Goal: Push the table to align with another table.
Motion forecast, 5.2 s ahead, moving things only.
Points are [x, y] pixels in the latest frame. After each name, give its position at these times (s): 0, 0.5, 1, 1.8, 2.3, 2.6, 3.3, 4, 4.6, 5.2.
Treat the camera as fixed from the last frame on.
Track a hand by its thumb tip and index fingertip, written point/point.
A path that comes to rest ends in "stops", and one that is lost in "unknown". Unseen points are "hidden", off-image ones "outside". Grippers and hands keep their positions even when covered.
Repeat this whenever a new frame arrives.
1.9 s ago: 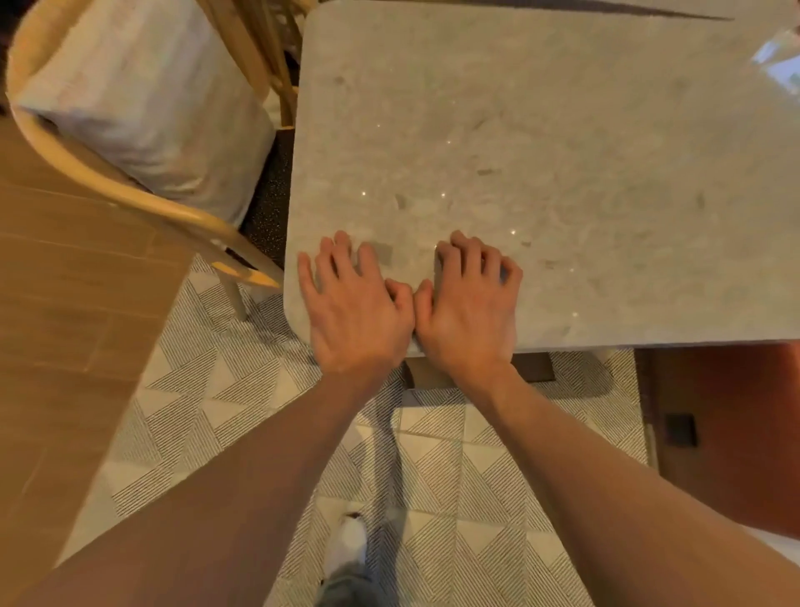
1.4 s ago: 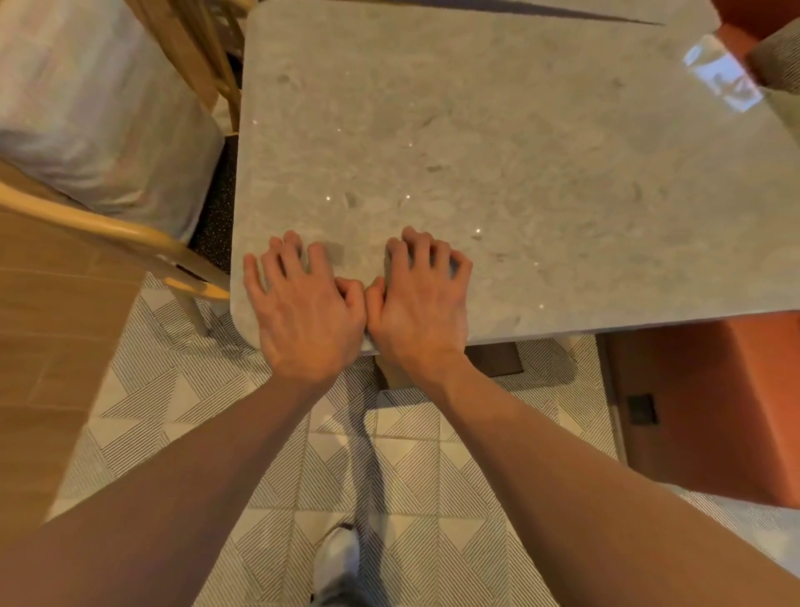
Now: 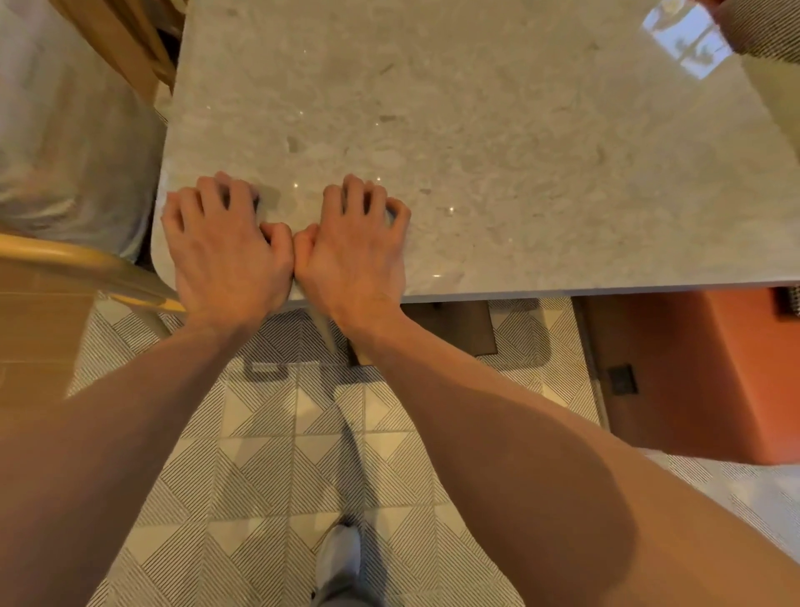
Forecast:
gray marble-top table: [469, 106] [485, 133] [485, 133] [485, 133] [485, 133] [485, 133] [485, 133] [525, 118] [546, 114] [563, 99]
left hand: [261, 222]/[233, 193] [415, 209]/[406, 193] outside outside [726, 62]/[710, 81] [758, 146]/[744, 157] [758, 167]/[763, 164] [797, 134]/[768, 132] [791, 140]/[755, 152] [793, 135]/[754, 147]
right hand: [314, 220]/[338, 209] [463, 190]/[466, 183] outside outside [753, 43]/[749, 62] [755, 101]/[738, 119] [743, 104]/[713, 116] [734, 52]/[717, 82] [722, 38]/[696, 64] [720, 40]/[701, 65]

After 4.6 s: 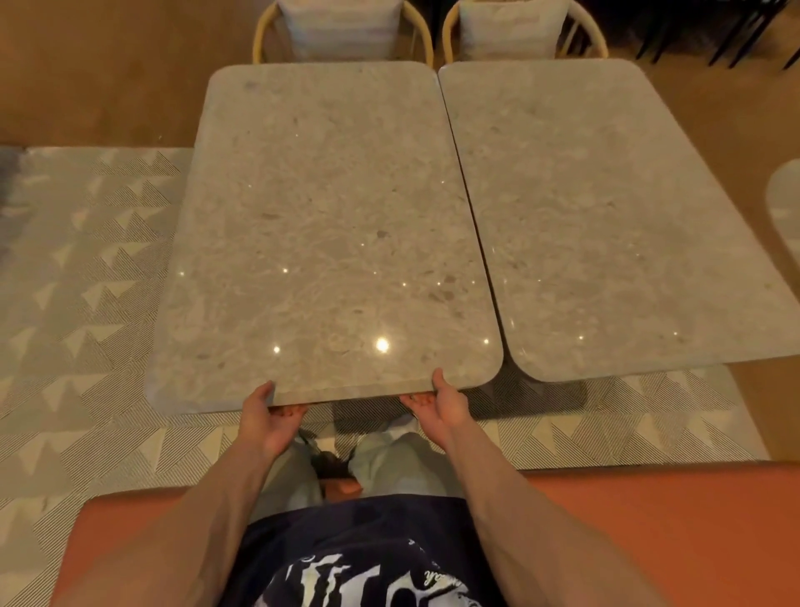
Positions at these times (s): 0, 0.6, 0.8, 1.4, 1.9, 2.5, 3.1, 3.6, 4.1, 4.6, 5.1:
left hand: [279, 381]/[291, 377] [287, 392]/[303, 389] [286, 389]/[302, 390] [260, 293]/[263, 305] [95, 154]/[125, 164] outside outside outside outside outside outside
right hand: [430, 372]/[422, 372] [436, 380]/[425, 382] [435, 377]/[426, 380] [318, 285]/[316, 297] [156, 163]/[153, 171] outside outside outside outside outside outside

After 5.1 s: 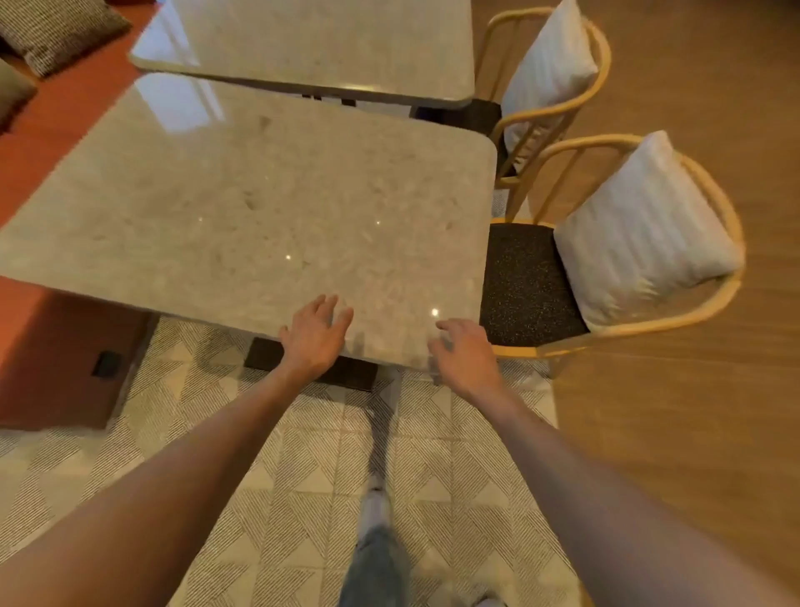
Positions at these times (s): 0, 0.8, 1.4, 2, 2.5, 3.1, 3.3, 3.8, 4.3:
gray marble-top table: [275, 200] [302, 207] [308, 216] [338, 207] [345, 203] [339, 201] [337, 190] [296, 193] [296, 193]
left hand: [347, 304]/[334, 290] [347, 312]/[333, 286] [362, 302]/[347, 279] [391, 286]/[378, 266] [403, 277]/[388, 258] [400, 279]/[386, 262] [399, 278]/[390, 258] [372, 296]/[365, 281] outside/[49, 186]
right hand: [431, 337]/[437, 324] [390, 319]/[406, 294] [405, 310]/[414, 304] [432, 287]/[436, 278] [445, 278]/[447, 264] [444, 277]/[444, 264] [441, 281]/[447, 268] [394, 311]/[406, 309] [144, 172]/[146, 177]

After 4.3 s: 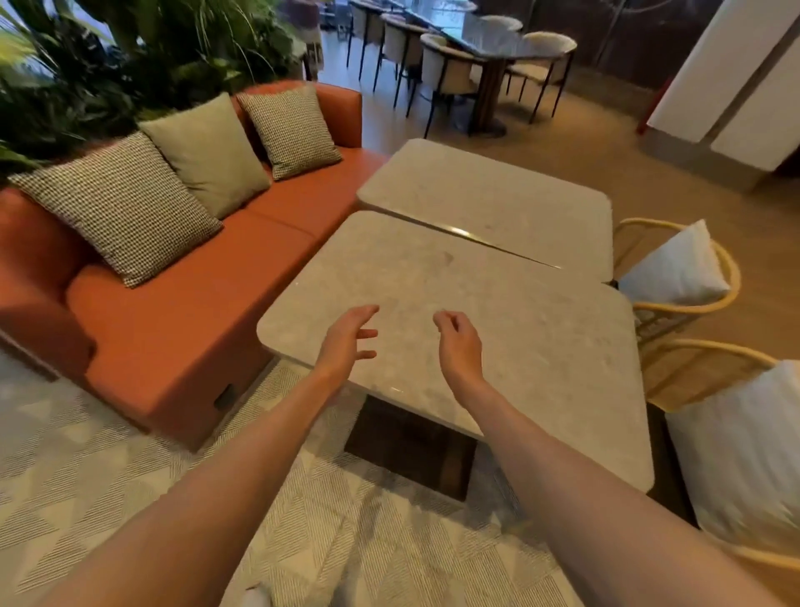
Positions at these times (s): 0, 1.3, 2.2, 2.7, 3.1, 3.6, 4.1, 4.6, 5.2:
gray marble-top table: [462, 325] [462, 325] [462, 325] [462, 325] [455, 320] [448, 312] [438, 301] [424, 292] [421, 277]
left hand: [374, 309]/[384, 309] [374, 200]/[379, 209] [379, 220]/[380, 228] [369, 217]/[366, 221] [364, 219]/[358, 235] [364, 220]/[362, 235] [361, 218]/[358, 234] [354, 214]/[354, 228] [353, 210]/[352, 225]
right hand: [440, 315]/[436, 317] [401, 227]/[398, 228] [351, 266]/[354, 270] [330, 247]/[330, 243] [320, 270]/[325, 280] [318, 267]/[323, 272] [316, 264]/[320, 262] [307, 259]/[313, 268] [307, 253]/[312, 257]

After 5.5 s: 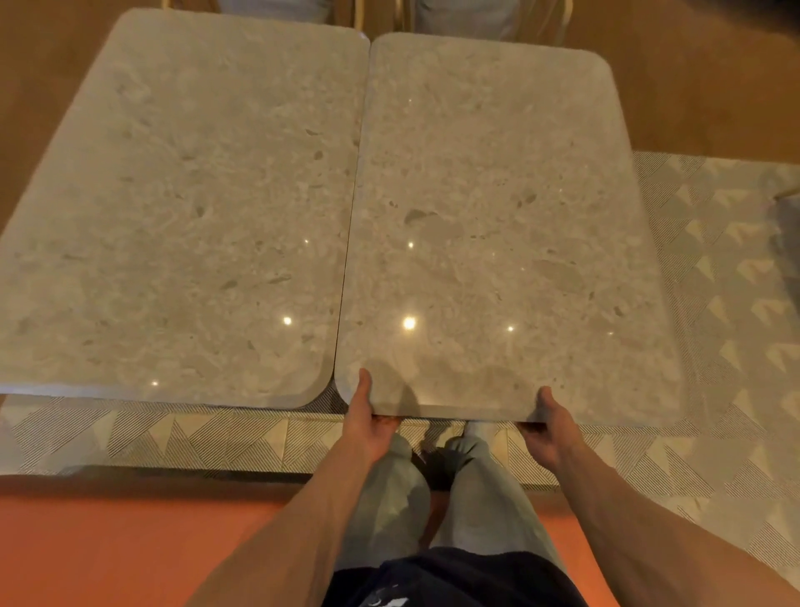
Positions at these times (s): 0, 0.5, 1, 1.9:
gray marble-top table: [500, 213] [455, 188] stops
left hand: [373, 369]/[391, 377] [327, 335]/[330, 353] [91, 180]/[121, 181] outside
right hand: [535, 388]/[521, 392] [429, 299]/[436, 298] [219, 195]/[208, 194] outside

